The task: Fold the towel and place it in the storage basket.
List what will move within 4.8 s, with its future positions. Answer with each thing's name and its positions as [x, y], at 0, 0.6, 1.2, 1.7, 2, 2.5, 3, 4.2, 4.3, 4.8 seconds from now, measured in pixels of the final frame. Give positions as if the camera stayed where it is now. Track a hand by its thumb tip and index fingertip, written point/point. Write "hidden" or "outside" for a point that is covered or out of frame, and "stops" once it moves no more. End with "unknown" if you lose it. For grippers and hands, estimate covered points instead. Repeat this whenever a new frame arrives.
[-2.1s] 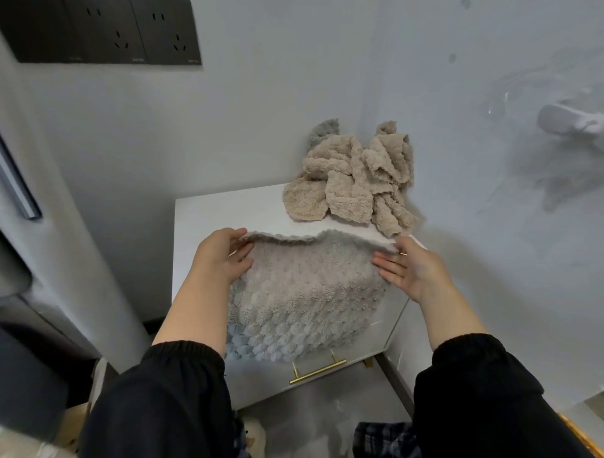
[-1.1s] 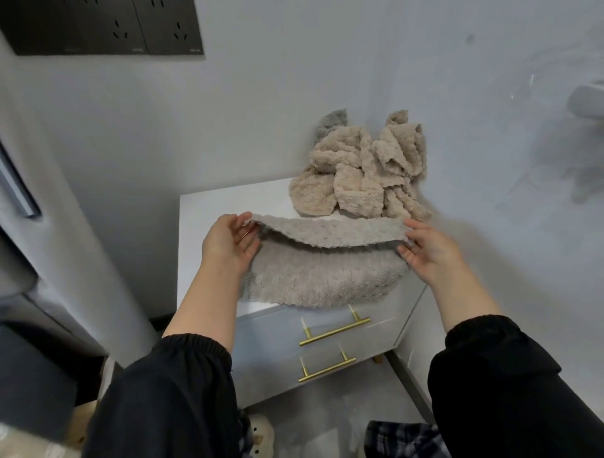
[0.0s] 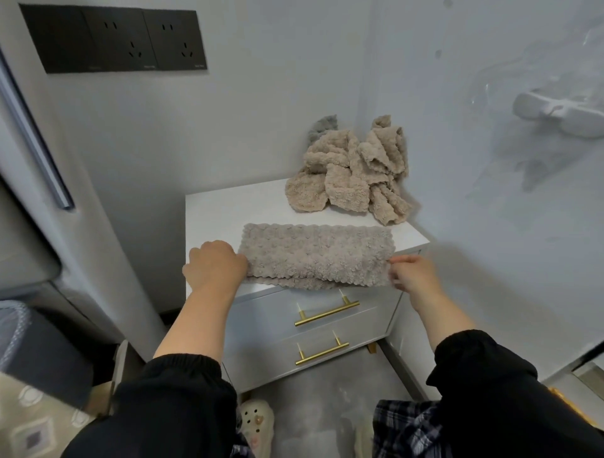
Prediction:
light gray towel: [317, 254] [313, 252] [300, 242] [294, 239] [295, 239] [297, 240] [295, 240] [318, 274] [318, 275] [311, 282]
left hand: [233, 259]/[233, 268] [291, 249]/[283, 228] [265, 239]/[257, 226] [303, 257]/[300, 236] [288, 258]/[296, 243] [273, 248]/[280, 249] [320, 268]/[319, 240] [312, 226]/[310, 229] [307, 227]/[304, 233] [292, 243]/[286, 251]
right hand: [393, 271]/[386, 262] [341, 249]/[344, 235] [340, 228]/[342, 227] [368, 242]/[360, 237] [365, 250]/[361, 241] [376, 242]/[369, 243] [369, 244]/[375, 268] [338, 225]/[341, 225] [339, 224]/[354, 234] [335, 244]/[358, 251]

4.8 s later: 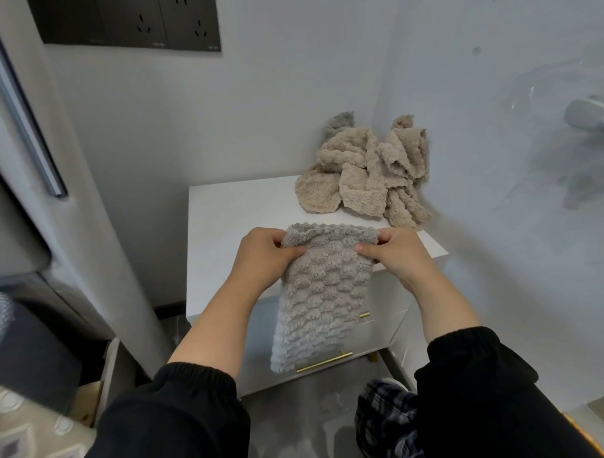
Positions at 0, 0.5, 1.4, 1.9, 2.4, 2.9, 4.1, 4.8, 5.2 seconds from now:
light gray towel: [323, 291] [320, 286] [324, 280] [323, 284] [324, 282] [326, 267] [327, 276] [323, 241] [329, 247]
left hand: [305, 248]/[298, 256] [287, 241]/[291, 243] [284, 244]/[291, 241] [296, 238]/[291, 252] [294, 252]/[286, 231] [282, 227]/[288, 219] [302, 256]/[288, 232] [288, 237]/[292, 224] [298, 240]/[307, 241]
right hand: [350, 250]/[375, 261] [352, 230]/[352, 234] [365, 238]/[357, 238] [335, 241]/[332, 244] [342, 254]/[340, 224] [345, 227]/[346, 211] [345, 257]/[346, 232] [352, 233]/[348, 218] [344, 259]/[352, 237]

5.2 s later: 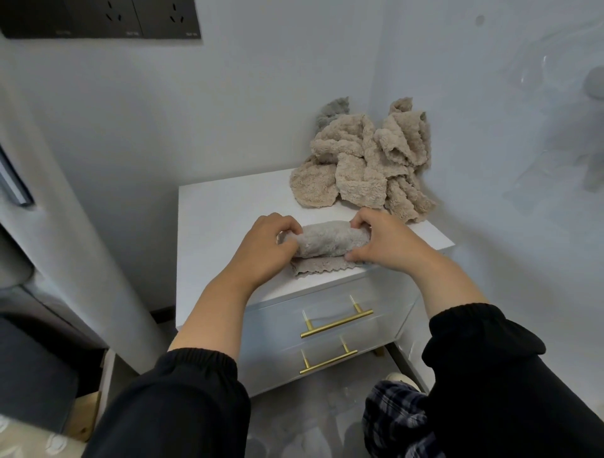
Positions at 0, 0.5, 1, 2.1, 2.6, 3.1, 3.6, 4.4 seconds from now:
light gray towel: [326, 244] [330, 252] [350, 233] outside outside outside outside outside
left hand: [292, 239]/[302, 239] [312, 258]/[297, 226] [327, 250]/[318, 239] outside outside [493, 443]/[485, 445] [493, 455]/[477, 450] outside
right hand: [342, 256]/[350, 232] [346, 250]/[358, 224] [353, 242]/[359, 221] outside outside outside outside outside

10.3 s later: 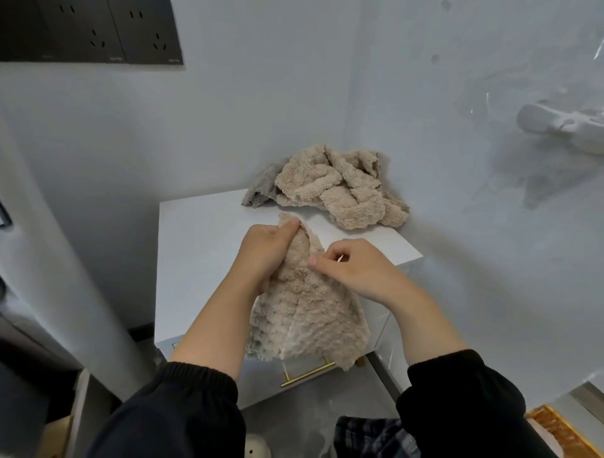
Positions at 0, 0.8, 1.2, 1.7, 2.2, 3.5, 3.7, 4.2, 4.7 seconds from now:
beige towel: [304, 302] [305, 292] [298, 292] [318, 271] [327, 305] [298, 254] [297, 253] [297, 256] [305, 259]
left hand: [302, 214]/[288, 240] [264, 209]/[269, 236] [231, 212]/[235, 236] [239, 211]/[241, 232] [252, 227]/[255, 240] [226, 234]/[225, 233] [219, 251]/[226, 243] [207, 262]/[229, 248] [252, 260]/[256, 242]
right hand: [304, 256]/[324, 273] [340, 260]/[331, 248] [389, 277]/[388, 271] [421, 205]/[416, 215] [390, 219]/[383, 233] [368, 235]/[367, 234] [370, 259]/[366, 254] [371, 277]/[370, 272] [379, 274]/[382, 277]

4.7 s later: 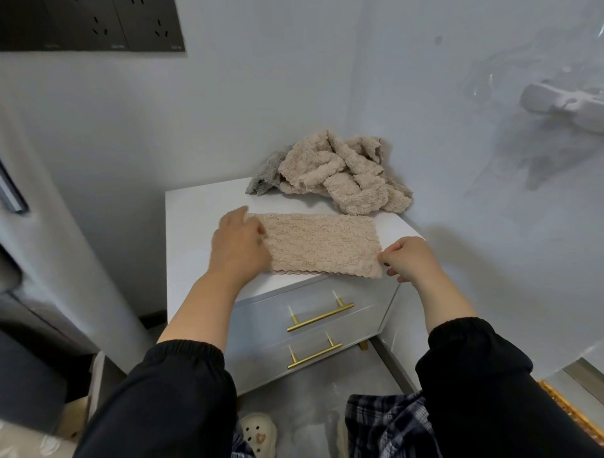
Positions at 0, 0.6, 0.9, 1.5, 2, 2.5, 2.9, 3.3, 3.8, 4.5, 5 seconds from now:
beige towel: [310, 244] [307, 241] [329, 281] [335, 271] [317, 280] [312, 274] [303, 265] [303, 277] [303, 283] [303, 280] [309, 259]
left hand: [259, 245]/[261, 228] [328, 271]/[318, 237] [331, 237]/[322, 252] [317, 218]/[325, 221] [302, 221]/[296, 232] [274, 220]/[282, 223] [264, 208]/[273, 206] [261, 213]/[264, 224] [266, 251]/[269, 242] [263, 249]/[270, 246] [263, 222]/[270, 210]
right hand: [383, 257]/[385, 261] [380, 229]/[380, 238] [386, 214]/[383, 219] [370, 198]/[371, 201] [353, 220]/[364, 229] [347, 211]/[361, 201] [336, 203]/[341, 207] [340, 206]/[329, 223] [329, 246]/[325, 235] [328, 248]/[328, 233] [337, 222]/[334, 209]

